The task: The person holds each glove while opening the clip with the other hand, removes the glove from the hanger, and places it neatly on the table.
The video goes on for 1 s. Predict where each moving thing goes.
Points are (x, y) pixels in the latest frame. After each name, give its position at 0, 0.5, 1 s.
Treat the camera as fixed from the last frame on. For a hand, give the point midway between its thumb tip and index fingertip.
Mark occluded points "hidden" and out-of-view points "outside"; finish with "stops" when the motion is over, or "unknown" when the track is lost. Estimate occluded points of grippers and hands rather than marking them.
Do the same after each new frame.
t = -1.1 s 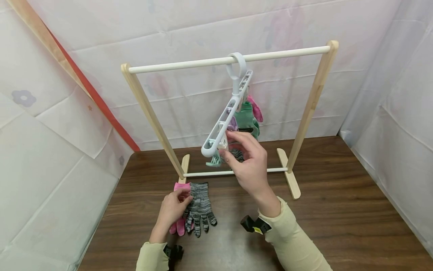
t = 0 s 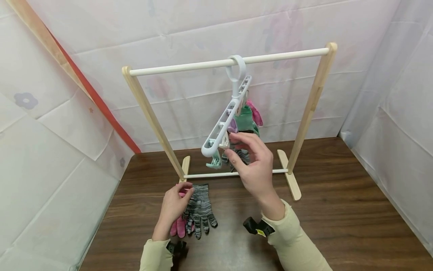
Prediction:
left hand: (187, 188) (191, 182) (195, 176)
right hand: (222, 143) (233, 136) (234, 131)

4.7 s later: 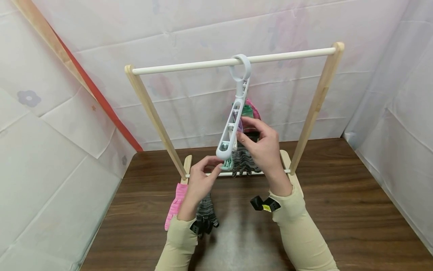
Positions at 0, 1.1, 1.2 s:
left hand: (217, 163) (224, 157) (226, 155)

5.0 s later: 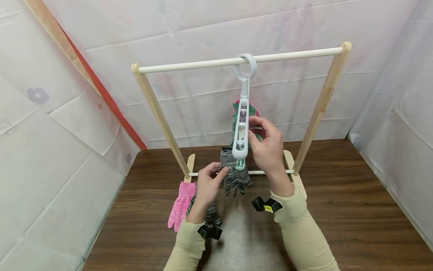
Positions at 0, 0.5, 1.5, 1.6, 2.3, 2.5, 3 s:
gray striped knit glove: (234, 172) (232, 173) (230, 178) (229, 179) (227, 185) (227, 186) (227, 189)
left hand: (222, 168) (221, 170) (216, 174) (216, 175) (214, 181) (214, 182) (214, 184)

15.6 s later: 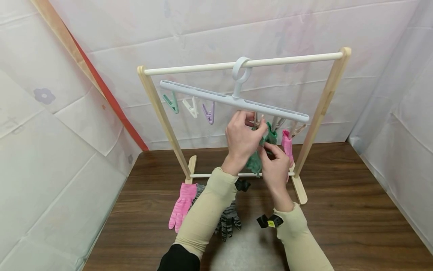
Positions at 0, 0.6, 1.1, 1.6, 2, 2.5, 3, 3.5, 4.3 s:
green glove: (255, 158) (255, 159) (254, 162) (253, 165) (253, 168) (252, 171) (250, 174) (250, 177) (247, 182)
right hand: (255, 145) (256, 146) (257, 148) (256, 151) (255, 153) (256, 156) (253, 159) (251, 161) (249, 166)

